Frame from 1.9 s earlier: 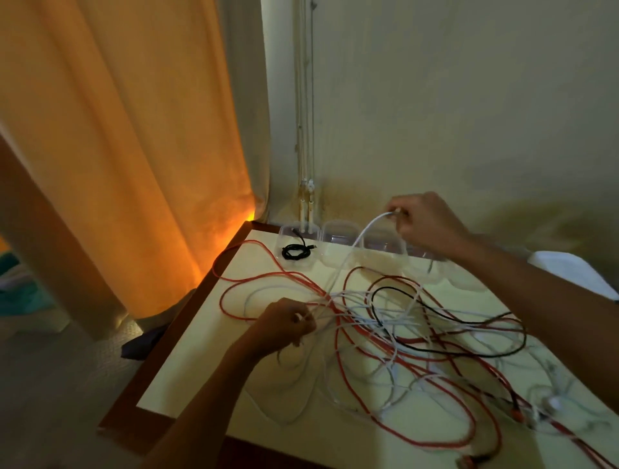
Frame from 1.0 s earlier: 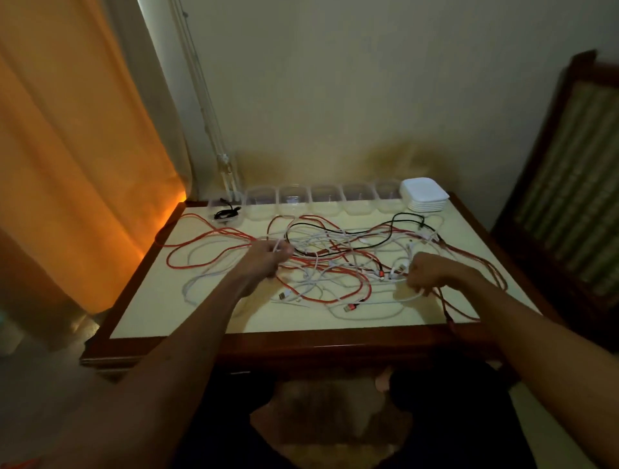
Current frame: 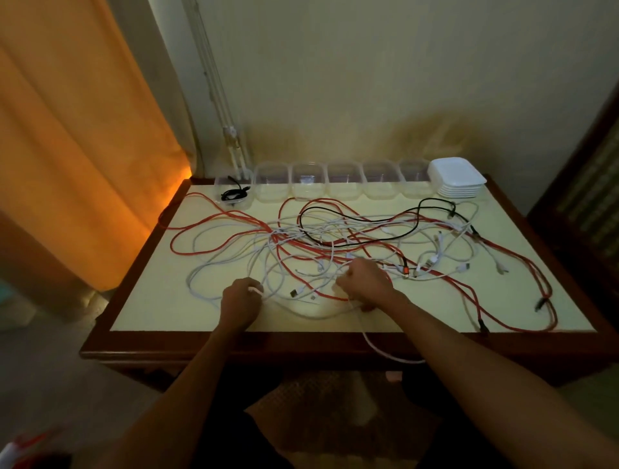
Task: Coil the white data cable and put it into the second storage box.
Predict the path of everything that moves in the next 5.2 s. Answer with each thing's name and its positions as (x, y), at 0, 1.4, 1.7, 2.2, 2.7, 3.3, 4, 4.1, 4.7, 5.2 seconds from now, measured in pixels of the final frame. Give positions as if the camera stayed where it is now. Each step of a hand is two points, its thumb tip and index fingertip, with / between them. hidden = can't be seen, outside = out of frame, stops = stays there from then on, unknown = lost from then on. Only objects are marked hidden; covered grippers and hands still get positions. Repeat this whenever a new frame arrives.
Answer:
white data cable: (339, 311) (360, 347) (348, 345) (349, 350) (373, 335) (358, 394) (354, 362) (354, 361) (309, 351) (343, 348)
left hand: (257, 289)/(260, 291) (296, 422)/(320, 353) (319, 367)/(312, 319) (303, 318)/(318, 333) (317, 303)/(329, 288) (330, 348)/(344, 350) (344, 348)/(346, 361) (342, 347)/(342, 358) (249, 277)/(279, 282) (335, 331)/(356, 360)
right hand: (339, 278)/(349, 280) (412, 282)/(395, 288) (390, 313)/(377, 322) (415, 308)/(402, 314) (386, 340)/(380, 340) (359, 339)/(350, 339) (353, 328)/(352, 332) (350, 325)/(352, 331) (325, 378)/(315, 380) (363, 320)/(351, 315)

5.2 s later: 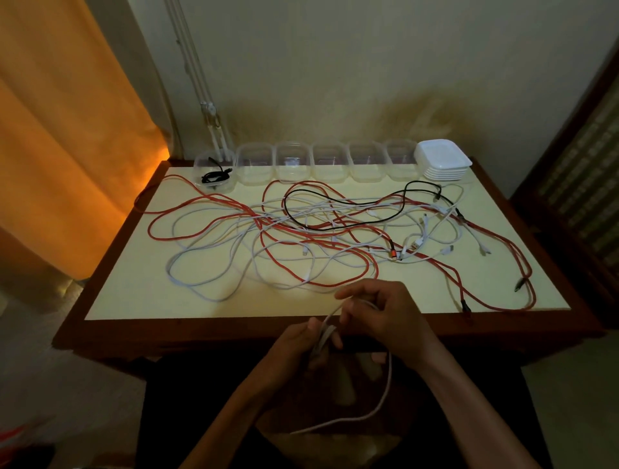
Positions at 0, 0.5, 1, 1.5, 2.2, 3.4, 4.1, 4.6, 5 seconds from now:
white data cable: (327, 332) (326, 314) (308, 325) (328, 338) (344, 339) (290, 306) (335, 329) stops
left hand: (319, 314)/(340, 342) (321, 316)/(325, 350) (269, 292)/(296, 310) (313, 298)/(321, 307) (334, 312)/(349, 341) (256, 257)/(276, 261) (320, 308)/(324, 333) (331, 317)/(335, 328) (328, 318)/(337, 336)
right hand: (347, 302)/(335, 298) (343, 291)/(341, 296) (329, 345)/(310, 335) (347, 335)/(337, 317) (355, 299)/(356, 294) (335, 362)/(324, 360) (345, 315)/(338, 301) (339, 319)/(331, 305) (344, 319)/(332, 307)

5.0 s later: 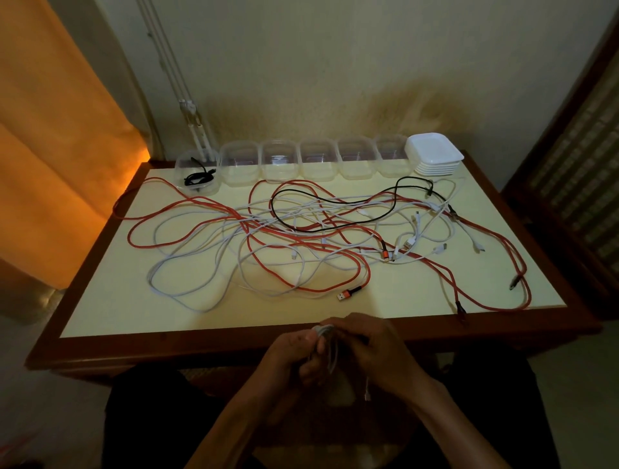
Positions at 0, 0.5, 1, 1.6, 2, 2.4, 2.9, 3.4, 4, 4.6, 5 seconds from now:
white data cable: (327, 343) (299, 296) (335, 342) (347, 357) (296, 309) (312, 324) (329, 360) (334, 360) (348, 356) (350, 347) (326, 342)
left hand: (317, 331)/(327, 350) (293, 284)/(309, 287) (333, 323)/(345, 359) (339, 332)/(339, 361) (307, 303)/(309, 294) (328, 334)/(337, 331) (322, 309)/(329, 345) (319, 322)/(336, 334) (333, 318)/(348, 344) (341, 322)/(346, 325) (316, 323)/(310, 333)
right hand: (334, 329)/(322, 316) (326, 359)/(316, 364) (351, 330)/(348, 328) (354, 328)/(343, 327) (327, 377)/(313, 374) (328, 348)/(325, 343) (332, 331)/(324, 348) (340, 329)/(324, 337) (338, 338)/(330, 332) (353, 374)/(340, 314) (353, 331)/(345, 337)

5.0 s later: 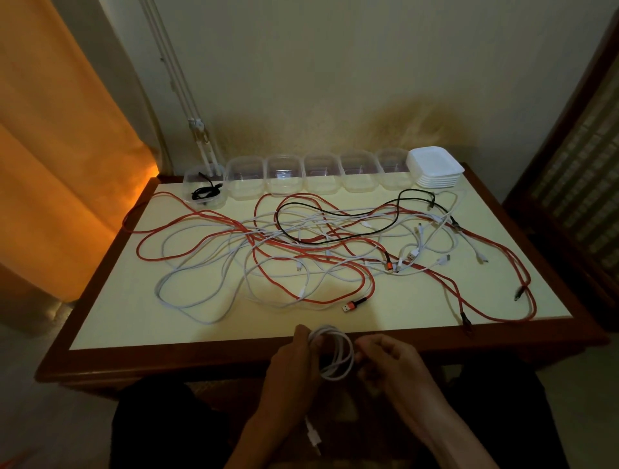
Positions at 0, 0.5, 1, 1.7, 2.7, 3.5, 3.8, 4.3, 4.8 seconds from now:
white data cable: (332, 354) (327, 368) (325, 378) (325, 369) (301, 364) (320, 364) (321, 368) (318, 365) (320, 359)
left hand: (322, 335)/(316, 344) (319, 357)/(308, 360) (316, 363)/(304, 360) (305, 340)/(322, 354) (287, 347)/(287, 350) (308, 350)/(304, 344) (308, 340)/(307, 344) (309, 363)/(313, 393) (291, 369)/(306, 397)
right hand: (359, 342)/(351, 348) (340, 355)/(343, 355) (344, 359)/(344, 360) (329, 360)/(318, 354) (320, 370)/(317, 391) (326, 362)/(312, 361) (316, 379)/(308, 359) (314, 384)/(310, 361) (330, 356)/(319, 358)

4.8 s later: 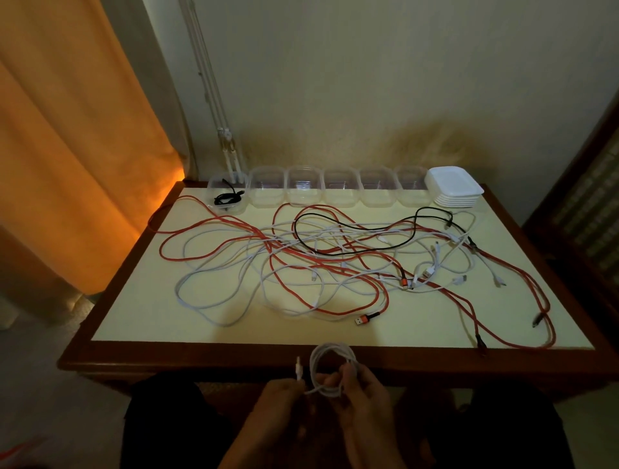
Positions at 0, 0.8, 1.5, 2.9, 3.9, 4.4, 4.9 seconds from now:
white data cable: (332, 369) (336, 384) (342, 370) (332, 352) (314, 329) (294, 253) (231, 182)
left hand: (302, 377)/(315, 406) (340, 396)/(353, 397) (327, 362)/(335, 369) (341, 365)/(332, 347) (306, 302)/(310, 321) (229, 254)/(215, 245) (227, 253)/(218, 241)
right hand: (342, 367)/(331, 368) (348, 368)/(336, 395) (345, 366)/(341, 390) (331, 359)/(333, 377) (322, 325)/(324, 317) (304, 248)/(307, 253) (238, 180)/(242, 181)

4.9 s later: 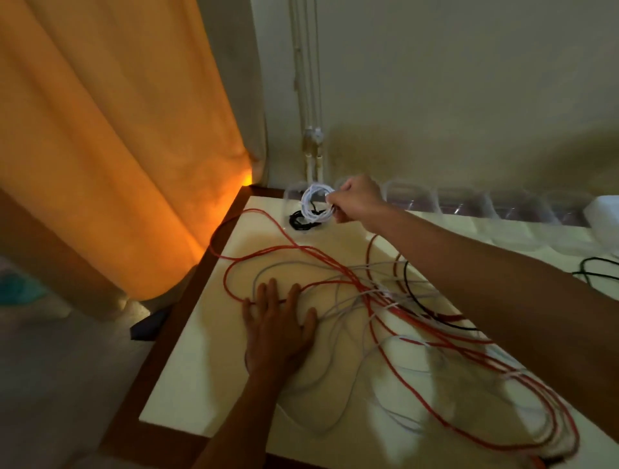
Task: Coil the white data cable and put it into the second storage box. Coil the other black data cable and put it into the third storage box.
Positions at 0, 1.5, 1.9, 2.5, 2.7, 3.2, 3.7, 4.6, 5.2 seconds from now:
black data cable: (440, 322) (440, 322) (493, 329) outside outside outside outside outside outside
left hand: (312, 308)/(295, 282) (413, 369)/(392, 327) (429, 372)/(411, 327) (537, 446)/(549, 462) (541, 411)/(552, 424) outside outside outside (481, 418)/(530, 434)
right hand: (329, 202)/(335, 205) (505, 372)/(489, 322) (538, 355)/(528, 341) outside outside outside outside outside outside

